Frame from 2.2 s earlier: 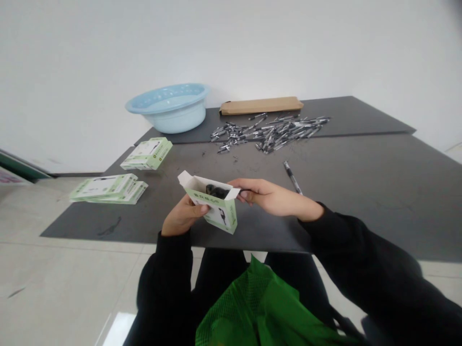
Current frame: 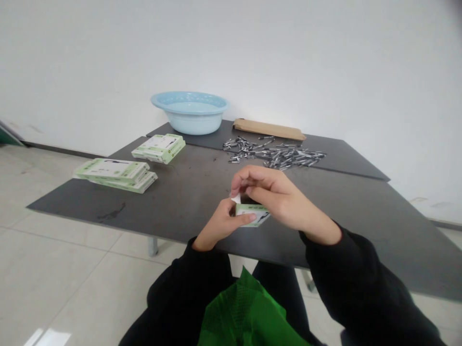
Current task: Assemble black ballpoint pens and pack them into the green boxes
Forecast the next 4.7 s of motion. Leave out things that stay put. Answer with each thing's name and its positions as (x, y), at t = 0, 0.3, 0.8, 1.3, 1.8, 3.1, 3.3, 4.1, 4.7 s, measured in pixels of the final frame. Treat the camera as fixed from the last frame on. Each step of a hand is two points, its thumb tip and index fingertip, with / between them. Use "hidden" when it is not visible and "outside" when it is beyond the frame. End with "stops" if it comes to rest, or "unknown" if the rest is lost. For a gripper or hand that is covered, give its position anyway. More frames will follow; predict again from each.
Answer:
green and white pen box: (253, 213) (258, 210) (256, 209) (256, 209) (257, 206) (255, 205) (259, 206) stops
black ballpoint pen: (300, 201) (300, 201) (298, 201) (321, 153) (284, 162) hidden hidden hidden hidden
left hand: (255, 217)/(252, 209) (257, 218)/(256, 203) (257, 218)/(256, 194) (258, 217)/(257, 195) (259, 217)/(256, 203) (244, 200)/(249, 192) (248, 198)/(252, 197) (247, 201)/(245, 180) (245, 203)/(249, 188)
right hand: (249, 193)/(235, 193) (292, 178)/(281, 167) (292, 198)/(297, 207) (313, 161)/(302, 165) (270, 177)/(263, 171) (268, 204)/(256, 186) (276, 195)/(281, 165) (272, 195)/(263, 190) (276, 201)/(262, 193)

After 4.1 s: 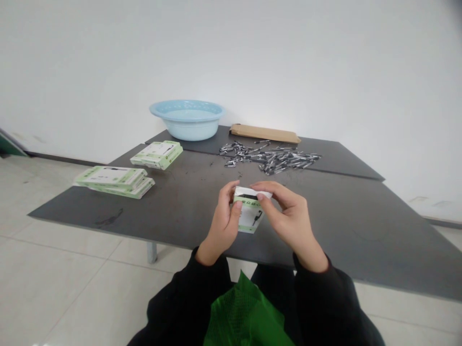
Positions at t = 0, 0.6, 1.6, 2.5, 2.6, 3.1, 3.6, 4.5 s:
green and white pen box: (249, 210) (247, 210) (247, 214) (247, 198) (245, 198) (244, 201) (242, 204) (167, 189)
left hand: (239, 204)/(236, 184) (236, 205)/(240, 191) (240, 192)/(253, 198) (256, 205)/(227, 182) (258, 206)/(229, 182) (263, 208)/(240, 184) unknown
right hand: (261, 197)/(252, 192) (264, 203)/(251, 195) (261, 210)/(250, 198) (246, 195)/(238, 192) (247, 194)/(234, 191) (250, 201)/(233, 189) (253, 215)/(231, 200) (281, 210)/(274, 212)

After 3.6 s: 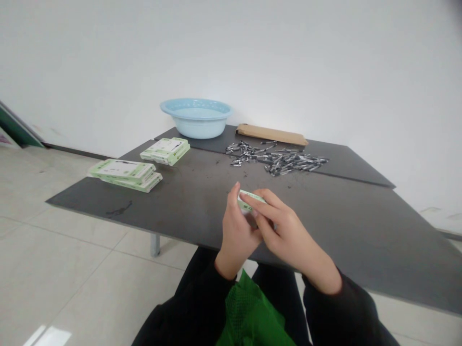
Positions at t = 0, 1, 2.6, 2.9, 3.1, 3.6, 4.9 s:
green and white pen box: (249, 202) (174, 184) (164, 183) stops
black ballpoint pen: hidden hidden hidden (261, 138) (261, 128) (251, 166) (237, 163)
right hand: (259, 213)/(238, 197) (287, 211)/(279, 212) unknown

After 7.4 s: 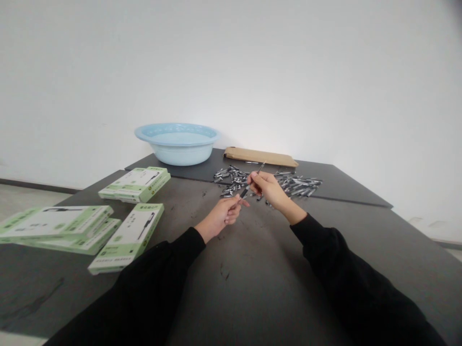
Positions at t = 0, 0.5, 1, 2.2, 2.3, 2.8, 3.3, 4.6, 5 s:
black ballpoint pen: (239, 198) (194, 167) (196, 172) (240, 204) (240, 205) (243, 206) (247, 206) stops
left hand: (240, 196)/(247, 207) (192, 168)/(202, 172) (198, 172)/(205, 178) (243, 206)/(245, 215) (243, 206)/(245, 215) (245, 208)/(247, 217) (251, 205)/(248, 211) (250, 206)/(251, 212) (248, 208)/(253, 213)
right hand: (252, 171)/(250, 181) (252, 189)/(246, 187) (224, 176)/(218, 176) (267, 197)/(268, 197) (266, 196)/(267, 196) (259, 202)/(259, 203) (260, 198)/(259, 197) (259, 196)/(259, 201) (258, 197)/(257, 202)

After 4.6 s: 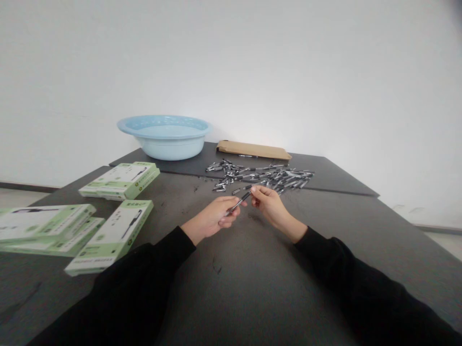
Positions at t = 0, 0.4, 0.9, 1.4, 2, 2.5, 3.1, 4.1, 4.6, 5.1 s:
black ballpoint pen: (238, 204) (239, 202) (216, 190) (210, 183) (238, 195) (245, 202) (249, 204) (189, 179) (175, 190) (168, 198)
clear pen cap: (236, 191) (236, 191) (236, 191) (237, 201) (276, 188) (269, 194) (264, 200) hidden hidden hidden
left hand: (242, 200)/(243, 206) (240, 202)/(245, 207) (224, 188)/(225, 192) (216, 180)/(219, 184) (238, 198)/(240, 204) (242, 204)/(245, 209) (246, 208)/(247, 213) (185, 195)/(187, 186) (180, 198)/(177, 194) (192, 195)/(179, 186)
right hand: (252, 190)/(251, 195) (250, 190)/(250, 195) (243, 192)/(242, 184) (239, 202)/(236, 203) (283, 185)/(277, 185) (276, 192)/(273, 186) (265, 200)/(262, 194) (274, 201)/(267, 199) (267, 212)/(261, 214) (266, 216)/(258, 219)

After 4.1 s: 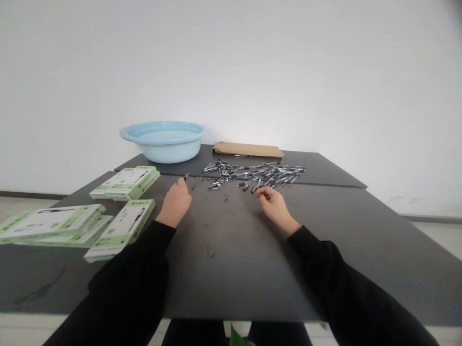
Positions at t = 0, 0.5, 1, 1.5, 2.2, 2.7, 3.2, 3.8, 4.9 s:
black ballpoint pen: (184, 180) (172, 191) (167, 197) (161, 204) stops
pen barrel with black grip: hidden hidden hidden hidden hidden (234, 156) (231, 155) (227, 154) (210, 200)
left hand: (181, 194)/(184, 187) (177, 197)/(175, 194) (189, 195)/(177, 187) (197, 192)/(201, 194) (201, 197)/(202, 205) (202, 201)/(202, 207) (203, 201)/(202, 207) (204, 193)/(207, 199) (216, 197)/(217, 200)
right hand: (262, 196)/(256, 195) (257, 207)/(250, 208) (255, 210)/(249, 213) (254, 210)/(247, 213) (245, 157)/(241, 157) (240, 157)/(237, 157) unknown

